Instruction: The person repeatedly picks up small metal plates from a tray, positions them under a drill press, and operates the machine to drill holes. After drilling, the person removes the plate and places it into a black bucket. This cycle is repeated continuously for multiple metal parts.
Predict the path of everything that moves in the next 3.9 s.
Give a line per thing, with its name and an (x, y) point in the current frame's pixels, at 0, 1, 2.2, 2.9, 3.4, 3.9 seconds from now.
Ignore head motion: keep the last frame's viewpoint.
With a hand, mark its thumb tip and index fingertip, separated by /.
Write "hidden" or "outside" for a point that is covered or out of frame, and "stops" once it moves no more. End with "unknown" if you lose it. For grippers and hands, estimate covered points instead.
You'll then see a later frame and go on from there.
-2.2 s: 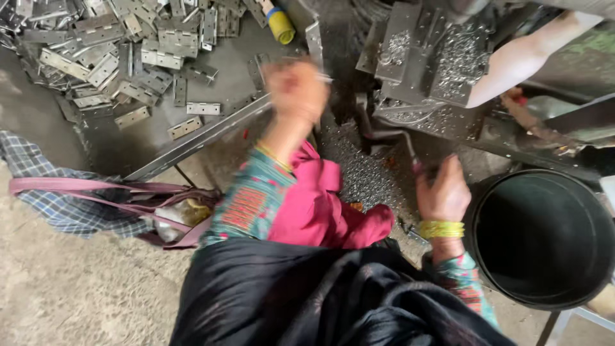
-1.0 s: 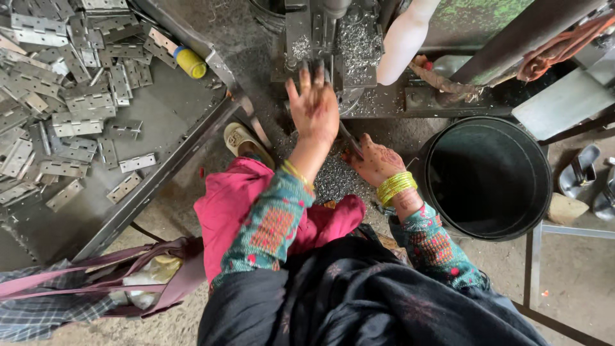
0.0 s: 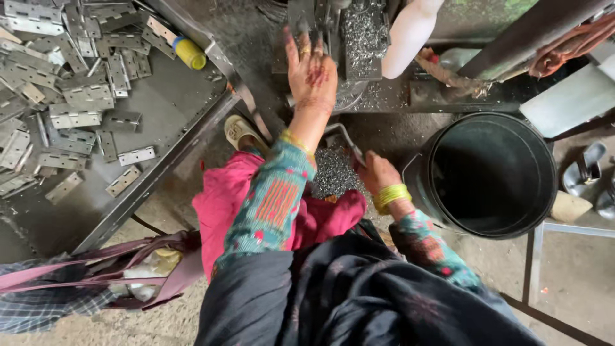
small metal hinge plates: (324, 46) (326, 28) (326, 44) (328, 40) (330, 36) (324, 21)
left hand: (312, 59)/(308, 40) (325, 47)/(323, 35) (325, 63)/(320, 49) (327, 62)/(320, 51) (331, 63)/(323, 55) (322, 49)/(316, 28)
right hand: (355, 164)/(367, 162) (364, 148)/(380, 128) (353, 166)/(365, 163) (361, 161)/(371, 159) stops

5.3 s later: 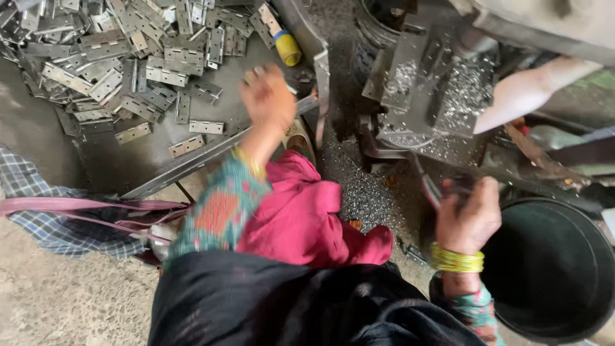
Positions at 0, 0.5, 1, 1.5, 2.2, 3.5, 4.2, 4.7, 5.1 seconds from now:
bent metal drill press lever: (419, 169) (421, 146) (425, 150) (424, 149) (455, 163) (415, 171) (405, 184) (450, 169) (455, 171)
small metal hinge plates: hidden hidden (188, 30) (234, 94) (395, 140) (437, 64) (433, 56) (413, 125) (432, 90)
left hand: (262, 80)/(260, 63) (267, 47)/(263, 41) (225, 61)/(209, 35) (240, 96)/(231, 81) (391, 137)/(392, 126) (426, 87)/(429, 70) (425, 79)/(425, 68) (403, 132)/(421, 126) (427, 113)/(425, 103)
right hand: (445, 186)/(459, 185) (453, 146)/(473, 152) (456, 151)/(469, 160) (445, 156)/(458, 154) (410, 166)/(422, 147) (413, 206)/(428, 208) (399, 211)/(412, 214) (455, 177)/(486, 165) (453, 177)/(476, 168)

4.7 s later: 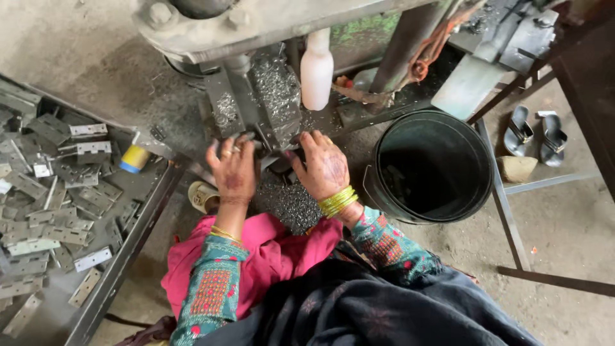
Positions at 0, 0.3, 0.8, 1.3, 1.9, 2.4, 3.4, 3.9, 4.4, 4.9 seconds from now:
bent metal drill press lever: (286, 154) (294, 155) (278, 163) (298, 183) (292, 174) (292, 173) (165, 158) (206, 205) (250, 250) (250, 250)
small metal hinge plates: (252, 139) (250, 107) (248, 106) (247, 103) (239, 86) (237, 80) hidden hidden hidden hidden
small metal hinge plates: hidden hidden hidden hidden hidden hidden (90, 144) (119, 193) (275, 156) (301, 162)
left hand: (250, 149)/(258, 137) (260, 124)/(254, 118) (251, 121)/(248, 107) (229, 115)/(222, 93) (239, 110)/(231, 91) (246, 99)/(237, 87) (110, 144)/(109, 137) (113, 200)/(108, 195) (264, 168)/(260, 153) (288, 167)/(289, 152)
right hand: (293, 157)/(303, 135) (293, 157)/(304, 141) (295, 163)/(303, 146) (310, 196)/(320, 185) (312, 191)/(325, 187) (315, 193)/(325, 187) (287, 141)/(295, 130) (289, 154)/(299, 146) (295, 168)/(295, 153) (310, 161)/(307, 152)

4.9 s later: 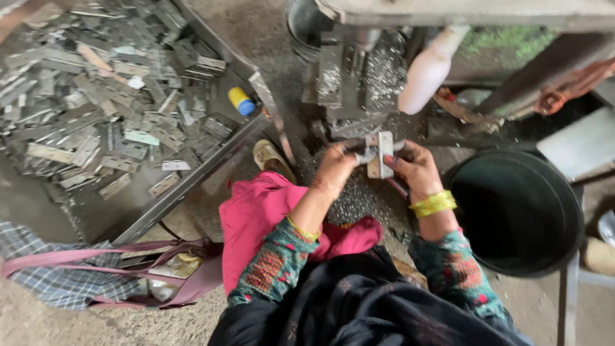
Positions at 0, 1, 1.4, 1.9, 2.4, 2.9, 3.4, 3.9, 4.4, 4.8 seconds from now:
bent metal drill press lever: (396, 185) (374, 167) (374, 166) (375, 171) (376, 170) (375, 161) (407, 153) (493, 161) (411, 137) (374, 170)
small metal hinge plates: (379, 155) (349, 84) (348, 82) (351, 69) (347, 76) (351, 67) (344, 73) (348, 88) (348, 95) (347, 80)
left hand: (364, 154)/(371, 142) (347, 100)/(344, 89) (346, 101)/(344, 89) (348, 89)/(345, 71) (346, 95)/(344, 89) (345, 87)/(347, 69) (345, 89)/(344, 70) (351, 109)/(350, 91) (347, 111)/(348, 97) (347, 96)/(346, 84)
right hand: (388, 157)/(389, 147) (369, 193)/(381, 191) (371, 190)/(382, 188) (371, 191)/(386, 189) (369, 196)/(383, 194) (371, 189)/(384, 191) (374, 173)/(390, 162) (376, 150)/(393, 140) (378, 152)/(396, 135) (367, 199)/(380, 199)

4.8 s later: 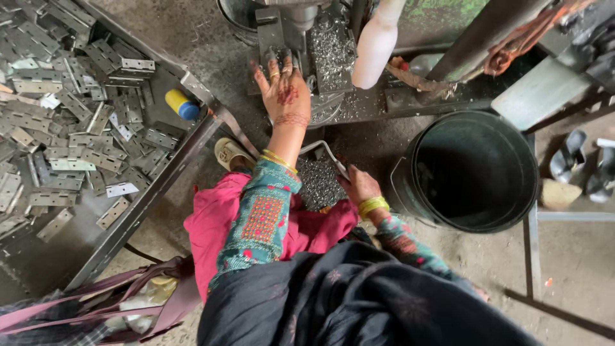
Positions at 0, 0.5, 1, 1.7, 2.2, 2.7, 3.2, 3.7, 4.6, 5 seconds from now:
bent metal drill press lever: (332, 157) (333, 154) (331, 156) (331, 140) (319, 123) (318, 126) (327, 136) (328, 136) (334, 153) (332, 147)
small metal hinge plates: hidden hidden hidden hidden (147, 114) (162, 125) (246, 85) (293, 74) (296, 57) (295, 54)
left hand: (296, 79)/(293, 66) (295, 70)/(289, 53) (296, 76)/(295, 71) (273, 102)/(264, 88) (177, 124)/(153, 110) (162, 130)/(158, 121) (238, 89)/(238, 77) (295, 86)/(294, 75) (299, 75)/(295, 64) (298, 79)/(293, 72)
right hand: (337, 181)/(349, 178) (341, 179)/(352, 171) (338, 179)/(350, 172) (349, 159)/(362, 143) (331, 118)/(345, 114) (333, 127)/(345, 122) (334, 146)/(347, 135) (330, 162)/(343, 138) (337, 172)/(351, 171) (339, 169)/(351, 166)

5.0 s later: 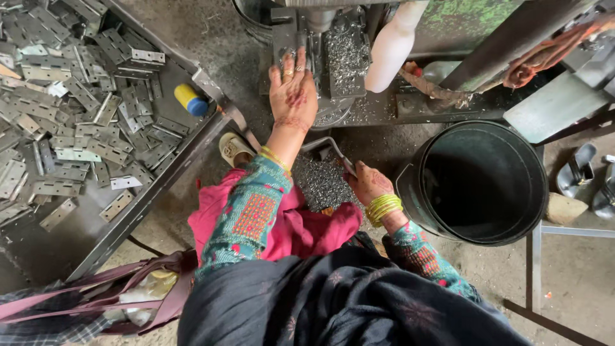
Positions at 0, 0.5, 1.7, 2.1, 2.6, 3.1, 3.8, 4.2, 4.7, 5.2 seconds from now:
bent metal drill press lever: (339, 153) (339, 158) (337, 138) (339, 140) (338, 141) (339, 146) (340, 156) (338, 148) stops
small metal hinge plates: (307, 58) (306, 56) (308, 68) (312, 63) (307, 59) (307, 48) (303, 47) (304, 43) (301, 23) (302, 32)
left hand: (308, 83)/(304, 75) (305, 84)/(304, 77) (317, 107)/(308, 79) (317, 79)/(320, 83) (308, 83)/(306, 69) (306, 65)/(302, 50) (305, 80)/(304, 71) (303, 70)/(305, 73) (298, 44)/(293, 32) (298, 58)/(294, 48)
right hand: (344, 176)/(357, 173) (344, 179)/(356, 177) (350, 136)/(366, 124) (348, 137)/(358, 127) (348, 156)/(362, 143) (348, 173)/(361, 168) (345, 176)/(357, 171) (347, 175)/(359, 170) (346, 176)/(359, 167) (345, 177)/(358, 172)

